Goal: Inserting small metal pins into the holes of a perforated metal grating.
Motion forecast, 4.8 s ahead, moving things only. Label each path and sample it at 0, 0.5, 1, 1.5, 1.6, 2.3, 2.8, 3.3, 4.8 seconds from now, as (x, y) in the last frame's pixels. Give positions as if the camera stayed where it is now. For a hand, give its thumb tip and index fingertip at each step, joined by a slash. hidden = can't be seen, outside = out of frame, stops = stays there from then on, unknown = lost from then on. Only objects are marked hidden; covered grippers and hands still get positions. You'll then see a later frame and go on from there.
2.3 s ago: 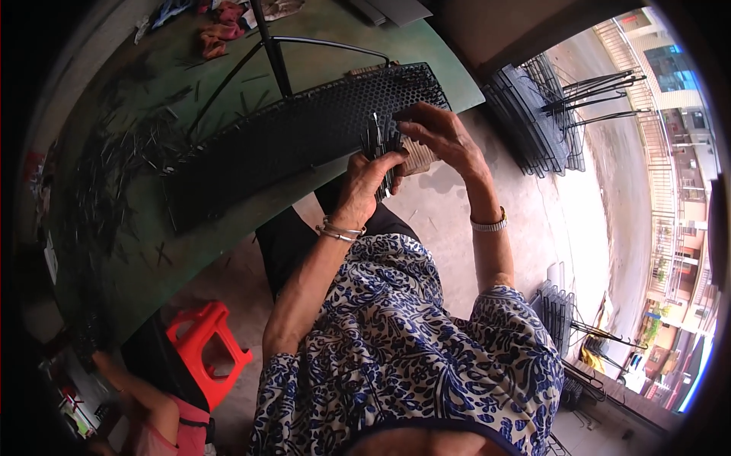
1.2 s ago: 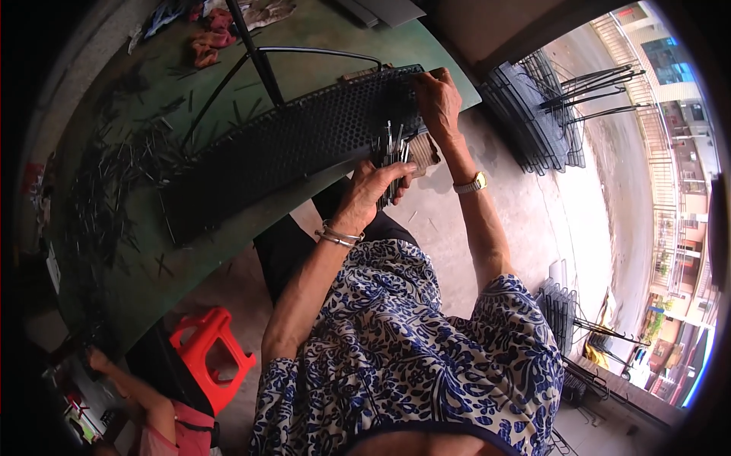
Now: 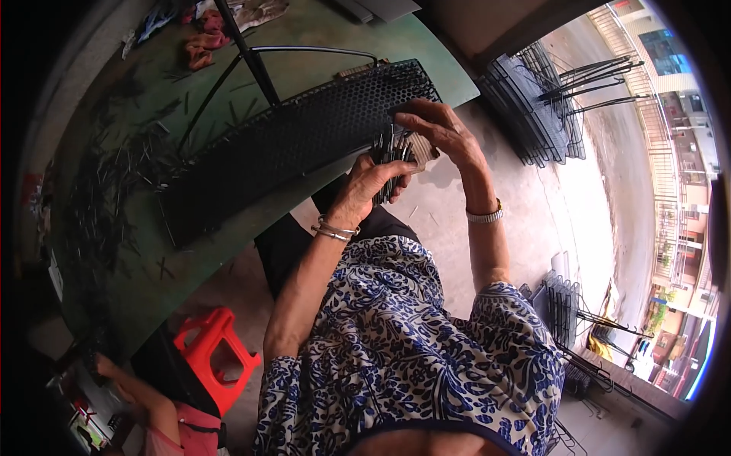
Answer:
right hand: (410, 112)/(411, 107) (436, 85)/(434, 84) (427, 79)/(429, 77) (421, 90)/(422, 84) (419, 104)/(421, 104) (428, 89)/(428, 85) (412, 131)/(410, 124) (416, 126)/(414, 127) (449, 89)/(447, 83)

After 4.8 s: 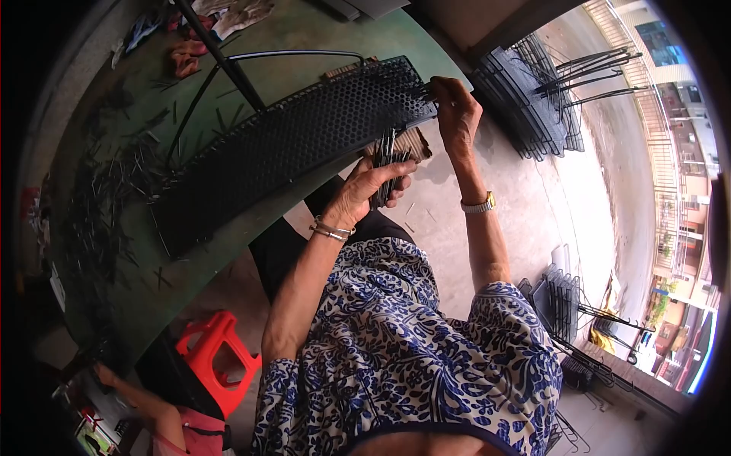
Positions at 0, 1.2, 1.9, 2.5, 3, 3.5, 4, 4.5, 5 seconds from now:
left hand: (412, 163)/(410, 170) (420, 173)/(418, 176) (419, 177)/(418, 178) (416, 178)/(413, 179) (415, 178)/(416, 177) (416, 181)/(415, 182) (416, 172)/(412, 174) (409, 166)/(399, 174) (403, 161)/(391, 172)
right hand: (436, 85)/(433, 79) (422, 88)/(417, 83) (419, 91)/(415, 87) (416, 89)/(414, 83) (417, 87)/(418, 81) (402, 129)/(400, 120) (407, 139)/(400, 134) (397, 131)/(395, 127) (395, 130)/(390, 126)

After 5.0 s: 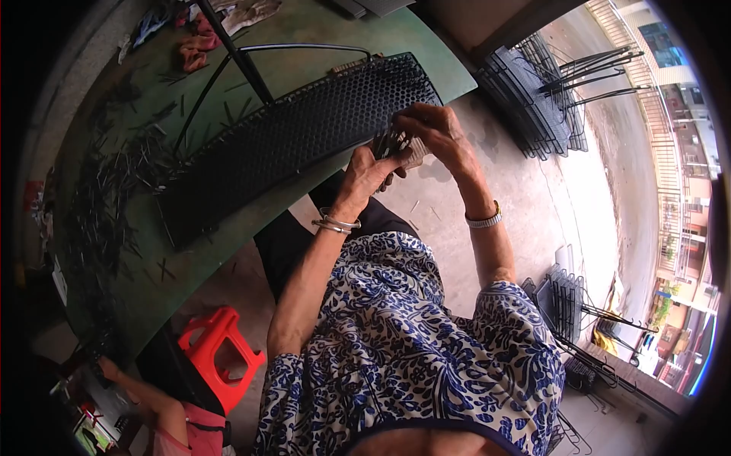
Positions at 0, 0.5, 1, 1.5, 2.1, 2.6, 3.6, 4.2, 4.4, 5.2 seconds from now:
bundle of thin metal pins: (387, 146) (384, 142) (381, 142) (376, 145) (381, 148) (384, 150) (386, 156) (396, 158) (397, 160) (401, 166)
thin metal pin: hidden hidden (395, 118) (441, 92) (446, 92) (439, 96) hidden hidden hidden hidden
thin metal pin: hidden hidden hidden hidden hidden hidden hidden (415, 134) (443, 112) (439, 100)
left hand: (410, 154)/(397, 165) (404, 145)/(393, 156) (401, 141)/(391, 155) (399, 142)/(388, 159) (403, 143)/(392, 164) (408, 144)/(395, 166) (414, 151)/(402, 164) (420, 162)/(409, 173) (422, 164)/(408, 180) (425, 170)/(415, 173)
right hand: (402, 123)/(397, 120) (398, 114)/(395, 113) (403, 109)/(402, 108) (457, 84)/(456, 83) (460, 87)/(459, 84) (451, 89)/(449, 87) (434, 95)/(433, 87) (430, 130)/(421, 134) (461, 113)/(458, 115) (441, 103)/(441, 101)

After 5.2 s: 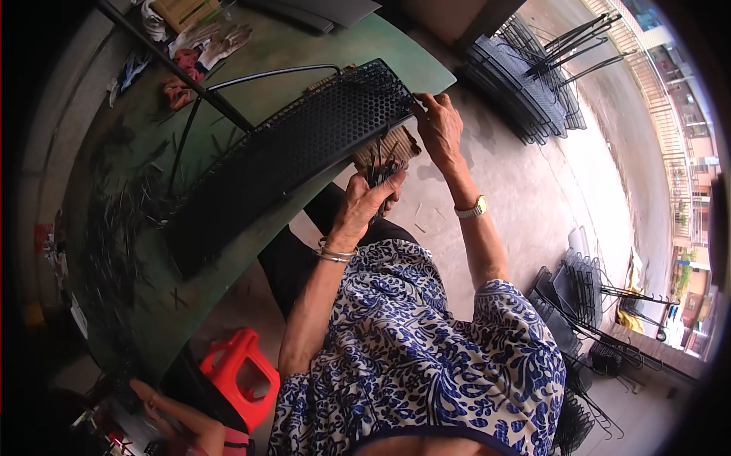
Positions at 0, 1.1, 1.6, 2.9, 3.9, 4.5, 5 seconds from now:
bundle of thin metal pins: (382, 174) (375, 165) (356, 167) (343, 161) (344, 184) (320, 154) (310, 152)
left hand: (404, 174)/(397, 178) (397, 173)/(385, 180) (370, 155)/(373, 159) (352, 144)/(358, 149) (347, 154)/(352, 157) (313, 118)/(320, 126) (292, 120)/(299, 129)
right hand: (416, 104)/(417, 101) (384, 131)/(381, 126) (379, 72)/(379, 70) (353, 76)/(352, 70) (323, 115)/(313, 150) (387, 100)/(343, 96) (341, 147)/(338, 145)

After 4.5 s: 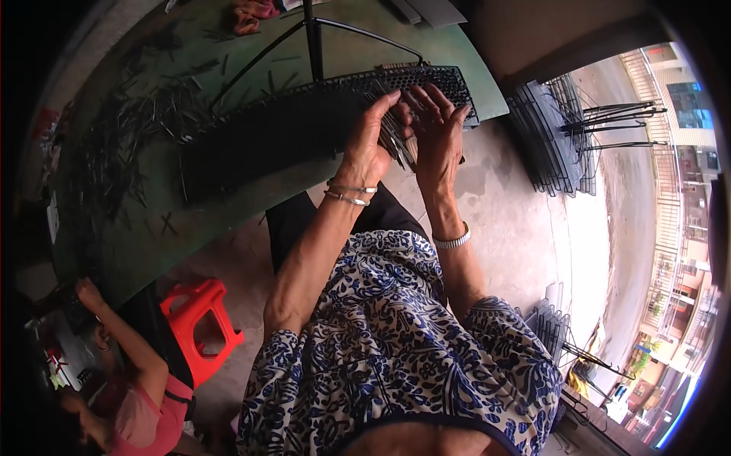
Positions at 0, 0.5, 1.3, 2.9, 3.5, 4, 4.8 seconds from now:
bundle of thin metal pins: (388, 128) (375, 123) (387, 132) (396, 145) (400, 142) (398, 146) (398, 149)
left hand: (397, 93)/(399, 103) (371, 86)/(373, 98) (387, 100)/(389, 107) (402, 119)/(410, 121) (409, 130)/(415, 128) (412, 134)/(416, 129) (414, 132)/(419, 132)
right hand: (471, 106)/(425, 86) (413, 129)/(410, 126) (426, 73)/(430, 68) (423, 136)/(424, 135) (415, 129)/(421, 121) (427, 128)/(422, 122) (439, 76)/(444, 74)

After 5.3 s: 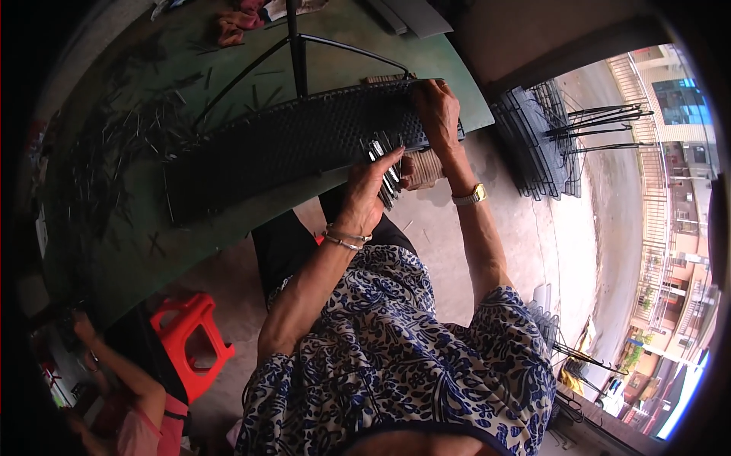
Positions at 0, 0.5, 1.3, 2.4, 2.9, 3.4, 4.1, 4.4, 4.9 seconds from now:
right hand: (416, 90)/(418, 84) (408, 137)/(412, 139) (421, 142)/(419, 140) (429, 92)/(433, 89) (433, 98)/(435, 91) (429, 93)/(431, 87) (420, 143)/(420, 141) (453, 103)/(454, 100) (447, 100)/(448, 97)

